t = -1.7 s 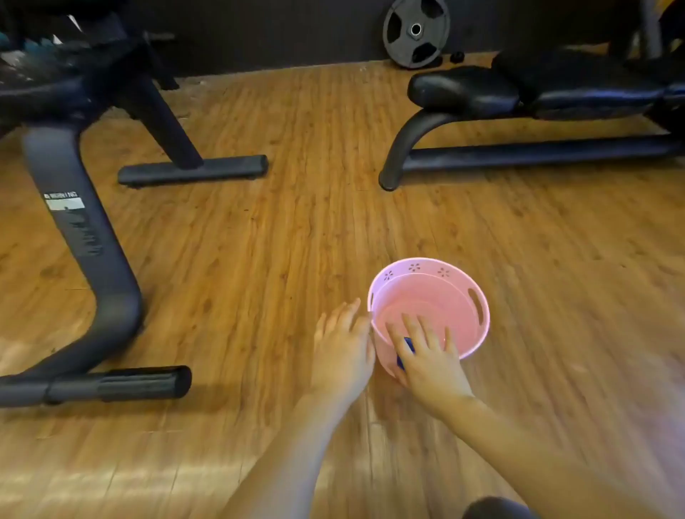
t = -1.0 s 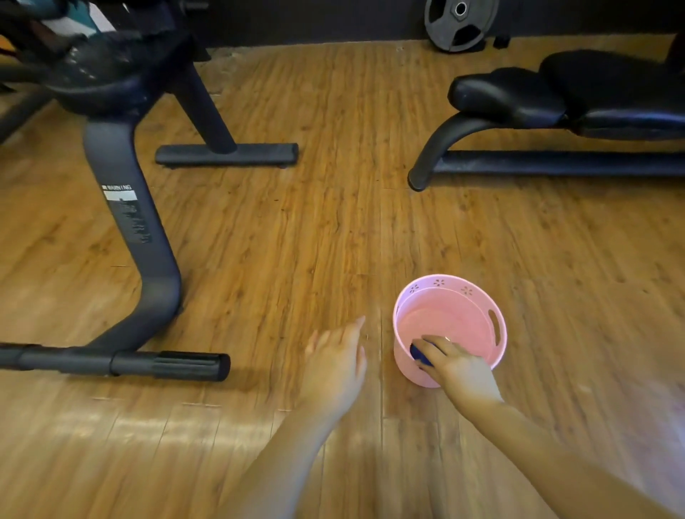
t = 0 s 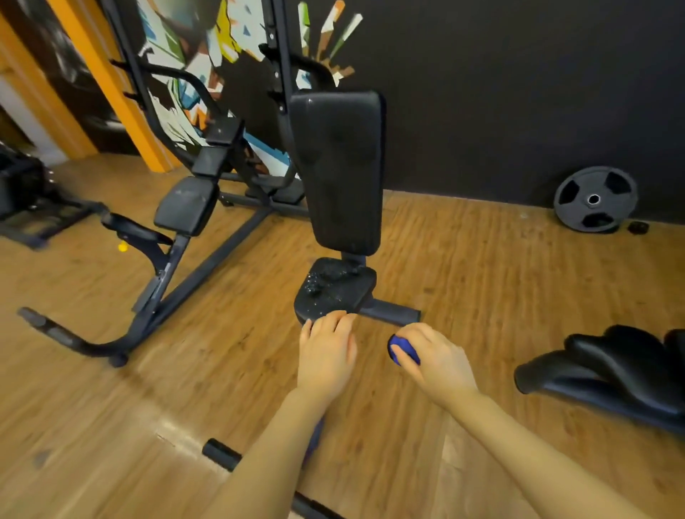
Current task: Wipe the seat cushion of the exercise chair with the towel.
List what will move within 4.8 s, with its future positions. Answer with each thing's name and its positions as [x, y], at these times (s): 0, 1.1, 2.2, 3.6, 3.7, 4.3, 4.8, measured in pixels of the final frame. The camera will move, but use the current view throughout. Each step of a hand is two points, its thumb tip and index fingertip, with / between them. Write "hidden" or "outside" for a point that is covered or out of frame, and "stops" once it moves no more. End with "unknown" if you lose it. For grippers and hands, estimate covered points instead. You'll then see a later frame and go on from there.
small blue towel: [404, 350] [343, 238] [331, 273] [313, 265] [314, 265] [328, 266] [325, 263]
left hand: [348, 338]/[351, 319] [312, 244]/[311, 235] [321, 282]/[316, 274] stops
right hand: [397, 346]/[399, 343] [337, 240]/[343, 237] [329, 277]/[326, 265] [312, 267]/[305, 258] [312, 268]/[307, 260] [325, 270]/[319, 259] [323, 266]/[318, 259]

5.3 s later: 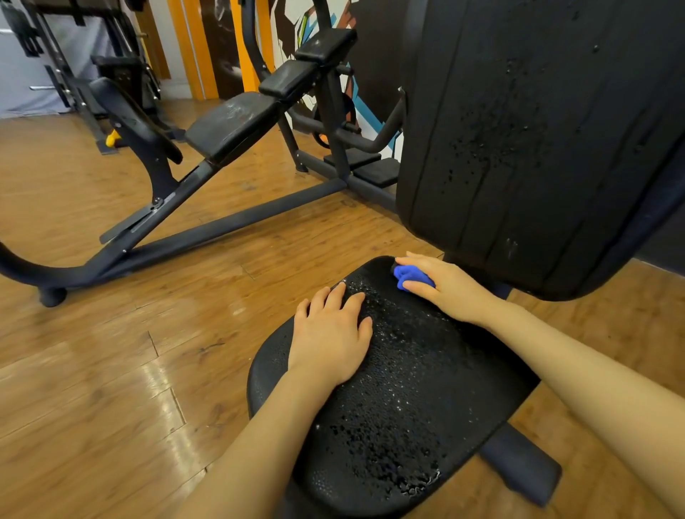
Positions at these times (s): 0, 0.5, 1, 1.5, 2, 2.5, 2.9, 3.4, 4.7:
small blue towel: [412, 278] [391, 265] [413, 278] [377, 267] [412, 292] [383, 270] [418, 315] [399, 279] [465, 318]
right hand: [403, 284]/[397, 257] [380, 270]/[376, 254] [400, 283]/[393, 265] [368, 266]/[364, 255] [398, 300]/[388, 271] [370, 276]/[369, 258] [406, 322]/[396, 293] [386, 286]/[384, 262] [459, 327]/[443, 299]

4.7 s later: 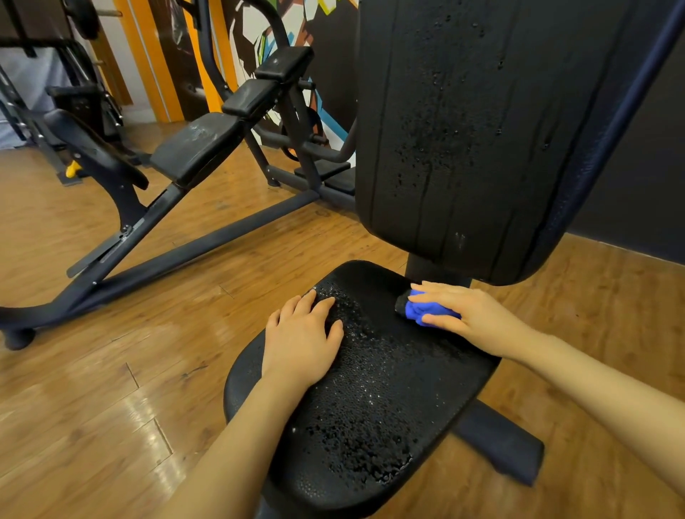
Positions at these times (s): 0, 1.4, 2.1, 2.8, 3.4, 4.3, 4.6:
small blue towel: [428, 310] [416, 307] [452, 331] [434, 339] [392, 321] [381, 321] [383, 322]
right hand: [423, 319]/[407, 295] [402, 315]/[393, 289] [437, 343]/[423, 316] [424, 353]/[409, 323] [378, 328]/[369, 298] [368, 328]/[361, 298] [370, 330]/[363, 301]

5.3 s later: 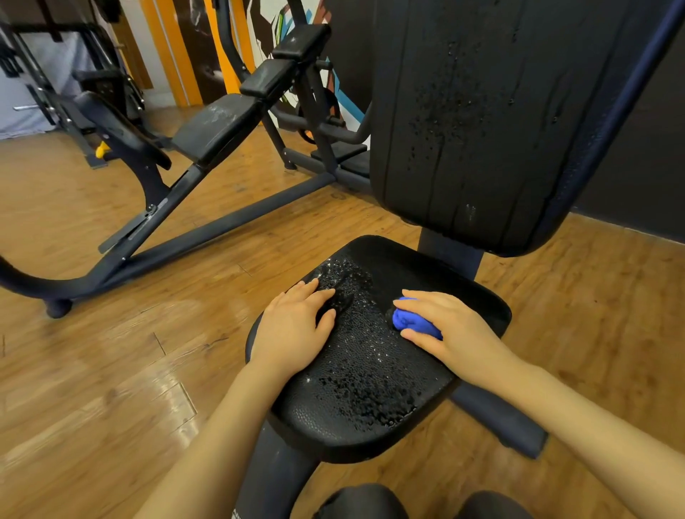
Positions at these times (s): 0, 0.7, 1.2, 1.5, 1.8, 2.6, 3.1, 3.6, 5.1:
small blue towel: [415, 321] [423, 338] [359, 275] [335, 255] [349, 270] [330, 257] [368, 294] [324, 265] [350, 299]
left hand: [332, 305]/[333, 282] [331, 308]/[334, 284] [332, 308]/[334, 285] [331, 306]/[333, 283] [331, 306]/[333, 282] [332, 306]/[334, 282] [330, 306]/[333, 283] [321, 323]/[325, 299] [319, 327]/[326, 304]
right hand: [404, 333]/[393, 301] [411, 355]/[398, 324] [347, 281]/[346, 260] [325, 260]/[327, 232] [339, 275]/[333, 252] [323, 261]/[315, 245] [358, 300]/[343, 278] [313, 269]/[308, 252] [339, 306]/[325, 281]

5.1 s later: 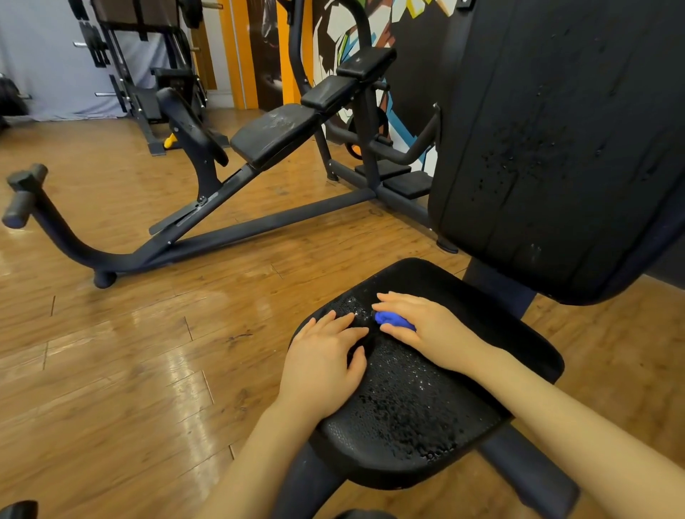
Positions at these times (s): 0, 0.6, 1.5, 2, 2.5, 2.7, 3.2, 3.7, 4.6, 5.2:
small blue towel: [394, 320] [382, 315] [398, 331] [380, 320] [400, 327] [400, 327] [406, 340] [384, 299] [373, 305] [344, 335]
left hand: [361, 343]/[370, 321] [360, 343]/[368, 319] [360, 345]/[368, 325] [357, 346]/[368, 325] [358, 350]/[364, 338] [355, 324]/[354, 310] [412, 348]/[415, 322] [387, 302]/[394, 281] [372, 304]/[380, 286] [356, 342]/[364, 324]
right hand: [382, 325]/[371, 298] [370, 318]/[361, 293] [386, 334]/[379, 304] [368, 322]/[367, 293] [434, 304]/[421, 290] [433, 304]/[421, 289] [429, 309]/[421, 288] [428, 309]/[421, 287] [423, 317]/[408, 298] [423, 317]/[414, 295]

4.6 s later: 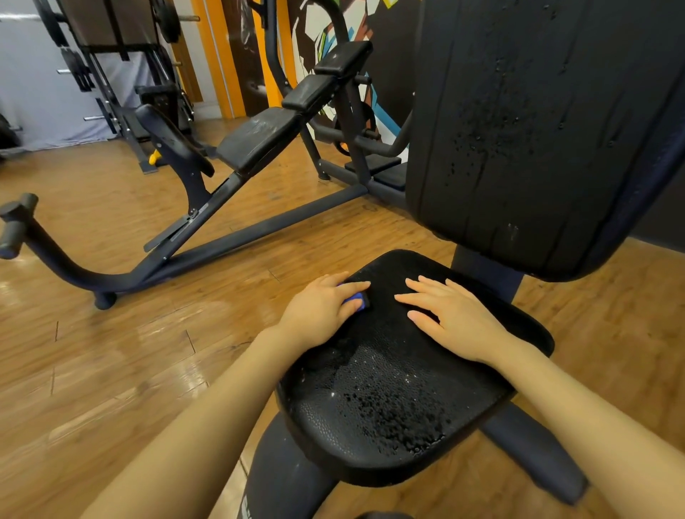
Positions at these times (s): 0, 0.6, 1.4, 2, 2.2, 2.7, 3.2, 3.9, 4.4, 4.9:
small blue towel: [358, 301] [326, 334] [326, 343] [341, 332] [357, 328] [332, 361] [362, 343] [383, 341] [363, 374] [379, 371]
left hand: [357, 300]/[365, 281] [337, 341]/[348, 322] [338, 350]/[342, 336] [350, 353]/[343, 312] [374, 337]/[379, 302] [350, 378]/[352, 335] [382, 355]/[376, 323] [394, 350]/[395, 319] [383, 392]/[381, 353] [397, 386]/[394, 351]
right hand: [409, 309]/[393, 290] [408, 308]/[399, 287] [408, 308]/[400, 286] [408, 309]/[400, 286] [408, 309]/[400, 286] [417, 312]/[407, 288] stops

